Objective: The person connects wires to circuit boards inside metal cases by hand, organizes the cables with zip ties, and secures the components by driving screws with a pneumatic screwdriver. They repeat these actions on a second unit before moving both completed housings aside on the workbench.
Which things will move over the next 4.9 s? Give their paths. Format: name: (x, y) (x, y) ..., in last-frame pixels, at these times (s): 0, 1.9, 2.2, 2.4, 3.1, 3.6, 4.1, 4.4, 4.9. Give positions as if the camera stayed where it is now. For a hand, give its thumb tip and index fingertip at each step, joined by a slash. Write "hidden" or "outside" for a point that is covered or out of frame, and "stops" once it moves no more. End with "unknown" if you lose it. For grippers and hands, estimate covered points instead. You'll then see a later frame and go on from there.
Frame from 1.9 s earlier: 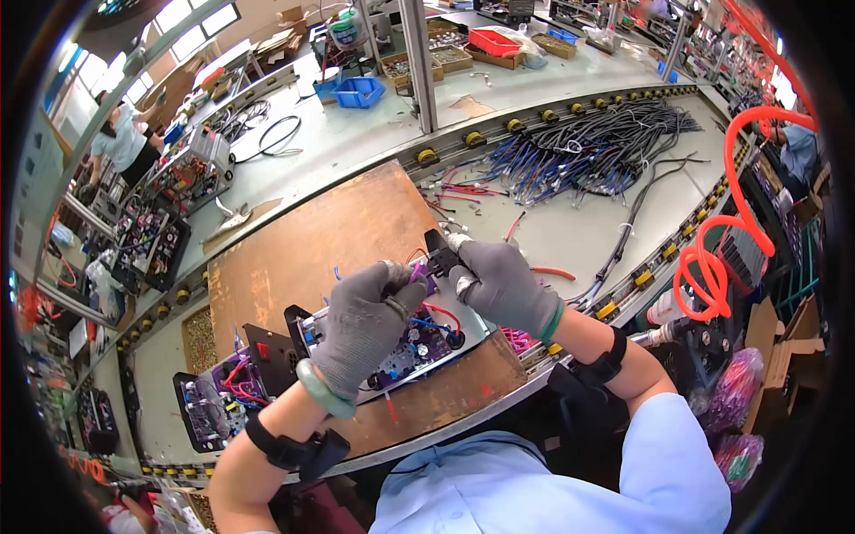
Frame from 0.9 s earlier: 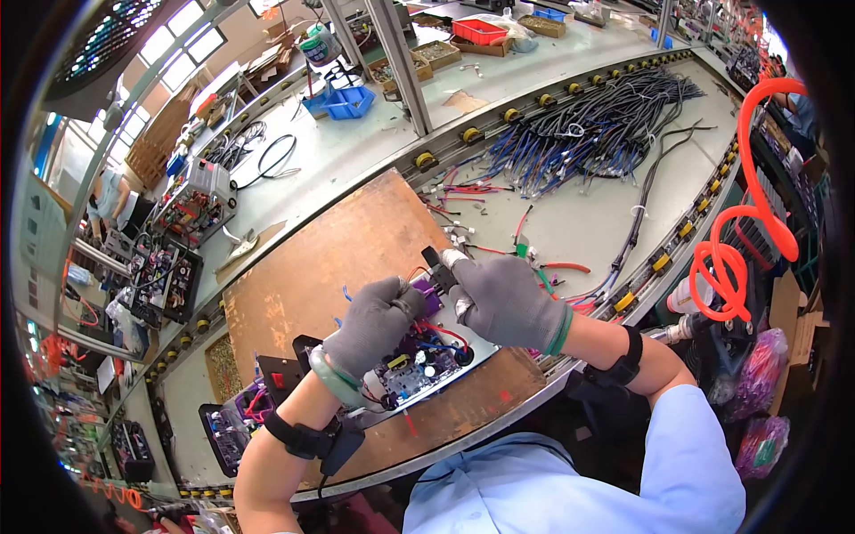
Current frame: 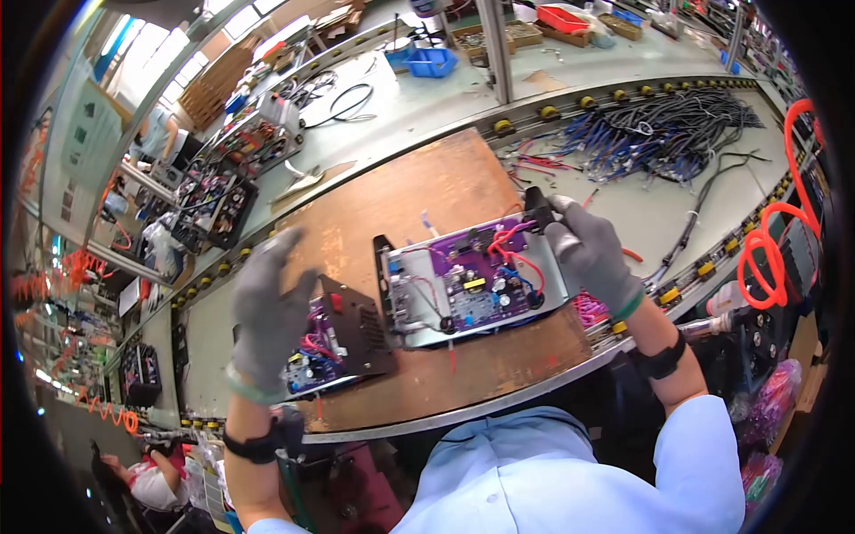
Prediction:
open black metal case with purple circuit board: (470, 280) (449, 236) stops
black power cable: (688, 234) (688, 234) (692, 227) (606, 220) (552, 329) (589, 304) (637, 294) (626, 299) (539, 334)
left hand: (302, 266)/(297, 230) (319, 407)/(297, 389) (272, 422)/(257, 409) (243, 420)/(224, 404) (332, 389)/(327, 367) (349, 382)/(343, 375) (263, 392)/(263, 391) (284, 366)/(288, 355) (320, 358)/(305, 360)
right hand: (557, 227)/(552, 198) (652, 261)/(653, 260) (666, 218)/(671, 209) (583, 175)/(576, 188) (358, 374)/(360, 365) (374, 360)/(374, 356) (345, 369)/(323, 354) (295, 366)/(259, 341) (320, 368)/(309, 346)

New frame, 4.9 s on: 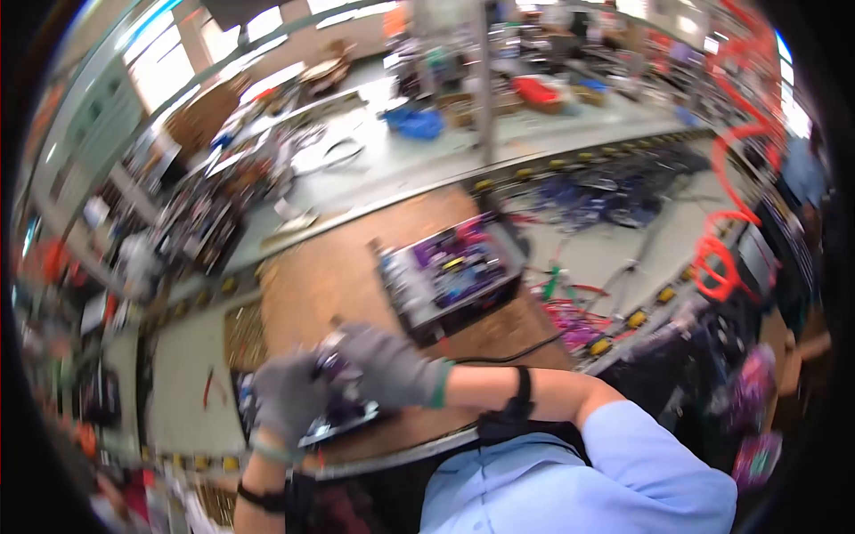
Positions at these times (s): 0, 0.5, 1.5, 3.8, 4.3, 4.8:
black power cable: (534, 347) (499, 354) (516, 339) (547, 328) stops
black power cable: hidden hidden hidden hidden (574, 236) (616, 229)
right hand: (342, 378)/(333, 355) (357, 371)/(355, 323) (342, 360)/(324, 341) unknown

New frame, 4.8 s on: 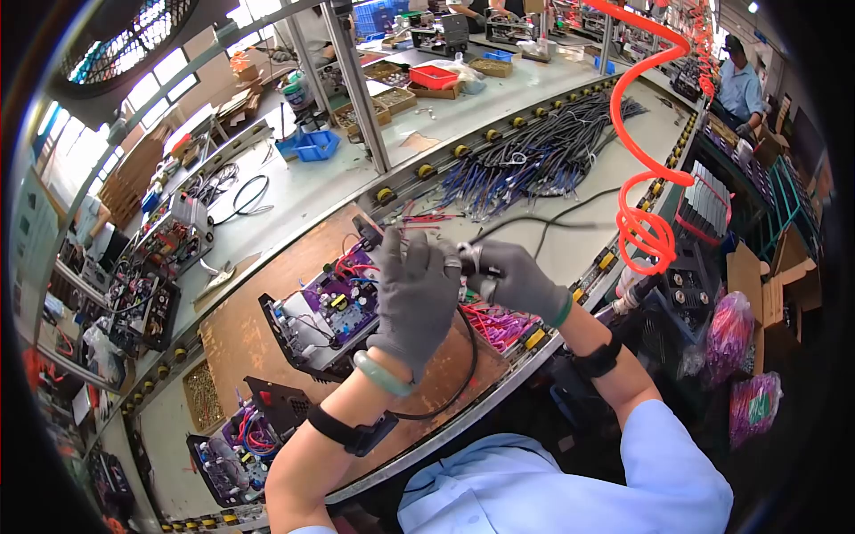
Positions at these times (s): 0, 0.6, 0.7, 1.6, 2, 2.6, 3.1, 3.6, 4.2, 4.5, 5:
black power cable: (501, 224) (447, 259) (439, 268) (487, 281) (514, 276) (506, 274) (513, 274) (520, 252) (518, 242) (513, 242) (510, 253)
left hand: (443, 280)/(448, 258) (409, 336)/(397, 340) (410, 342)/(401, 343) (364, 307)/(360, 290) (383, 279)/(385, 274) (380, 280)/(377, 274) (389, 270)/(384, 272) (365, 295)/(372, 286) (363, 234)/(370, 223) (362, 235)/(368, 231) (364, 271)/(361, 270)
right hand: (472, 279)/(458, 265) (441, 281)/(427, 264) (441, 254)/(433, 261) (410, 279)/(394, 271) (423, 245)/(411, 233) (415, 245)/(412, 242) (420, 253)/(416, 245) (425, 272)/(423, 265) (390, 220)/(374, 192) (373, 223)/(366, 211) (389, 259)/(390, 246)

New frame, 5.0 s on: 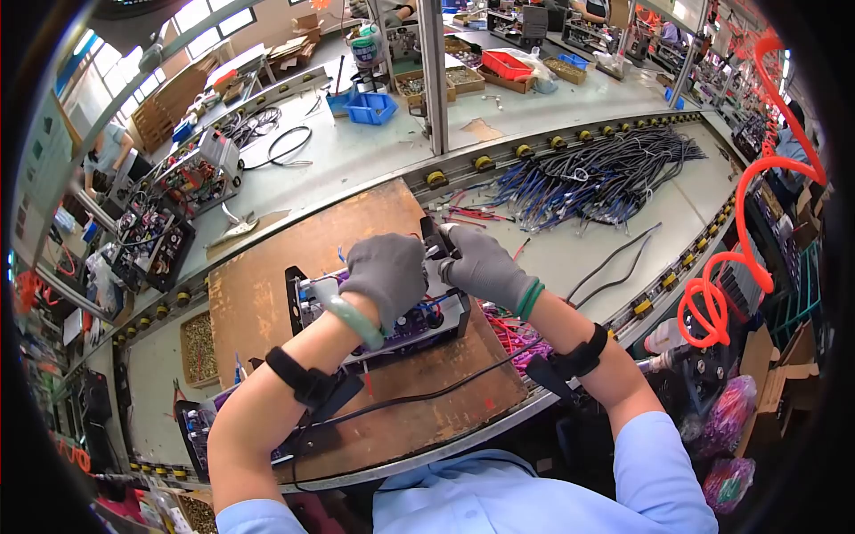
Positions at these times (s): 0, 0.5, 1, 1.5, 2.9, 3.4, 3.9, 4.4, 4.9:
open black metal case with purple circuit board: (381, 304) (378, 299) (378, 296) (378, 300) (377, 301) (371, 311) (359, 287) (351, 255) (378, 323)
open black metal case with purple circuit board: (238, 425) (238, 425) (238, 425) (238, 425) (238, 425) (238, 425) (261, 402) (250, 363) (259, 407)
black power cable: (574, 294) (560, 281) (550, 275) (562, 288) (561, 296) (524, 310) stops
left hand: (411, 272)/(407, 268) (412, 268)/(401, 271) (420, 270)/(415, 267) (420, 270)/(419, 263) (413, 272)/(408, 273) (232, 338)/(235, 299) (238, 445)/(221, 424) (213, 406)/(211, 402) (215, 451)/(193, 441)
right hand: (441, 264)/(443, 248) (442, 263)/(446, 248) (434, 260)/(444, 244) (444, 268)/(432, 243) (441, 266)/(446, 243) (441, 260)/(438, 233) (363, 295)/(336, 259) (339, 247)/(332, 224) (422, 256)/(413, 236)

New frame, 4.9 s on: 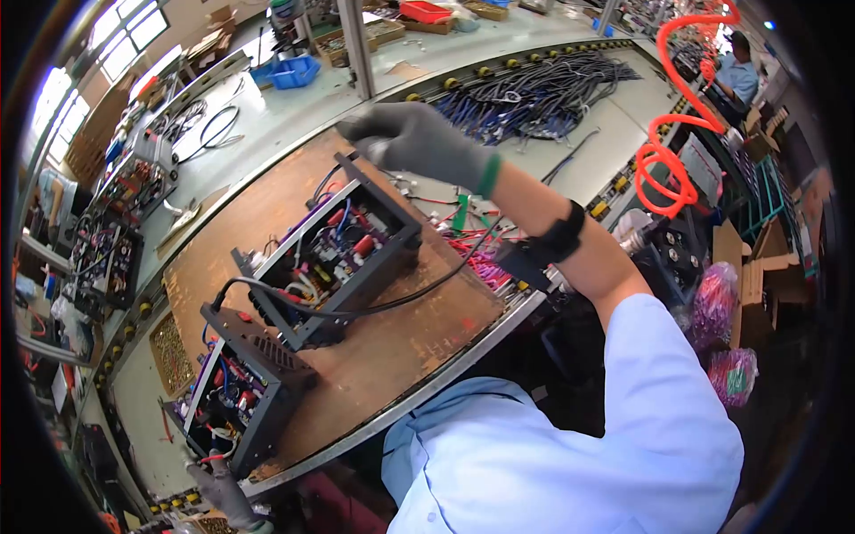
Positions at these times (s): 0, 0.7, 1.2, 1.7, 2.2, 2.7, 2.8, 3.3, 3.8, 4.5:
cutters with red and green handles: hidden (492, 217) (455, 301) (461, 308) (495, 302) (307, 248) (305, 252) (261, 340) (221, 409) (203, 423)
left hand: (210, 453)/(187, 450) (319, 333)/(311, 302) (288, 361)/(291, 348) (301, 238)/(295, 238) (276, 261)/(272, 265) (272, 262)/(267, 270) (272, 262)/(269, 269) (148, 406)/(148, 401) (212, 439)/(204, 427) (190, 442)/(192, 441)
right hand: (362, 167)/(351, 152) (498, 228)/(500, 220) (477, 324)/(459, 300) (493, 312)/(478, 290) (521, 294)/(503, 278) (330, 238)/(312, 223) (327, 239)/(318, 231) (288, 332)/(251, 320) (241, 400)/(213, 389) (210, 404)/(196, 395)

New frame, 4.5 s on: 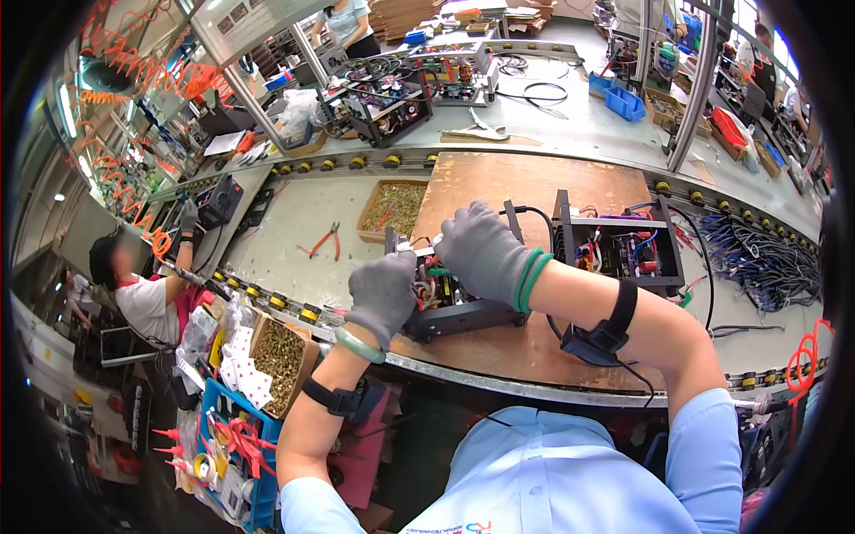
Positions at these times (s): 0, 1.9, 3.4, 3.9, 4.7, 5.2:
cutters with red and green handles: (441, 267) (699, 328) hidden hidden hidden hidden
pneumatic screwdriver: hidden hidden (712, 385) (624, 375) (690, 316) (687, 278)
small brass screw: hidden hidden hidden (293, 348) (579, 317) (536, 323)
left hand: (403, 268)/(403, 270) (377, 364)/(379, 366) (242, 376)/(256, 362) (281, 345)/(284, 342) (558, 302)/(582, 314) (514, 309)/(544, 320)
right hand: (469, 261)/(461, 245) (697, 330)/(705, 317) (719, 374)/(723, 351) (624, 389)/(633, 332) (696, 344)/(689, 261) (622, 333)/(643, 244)

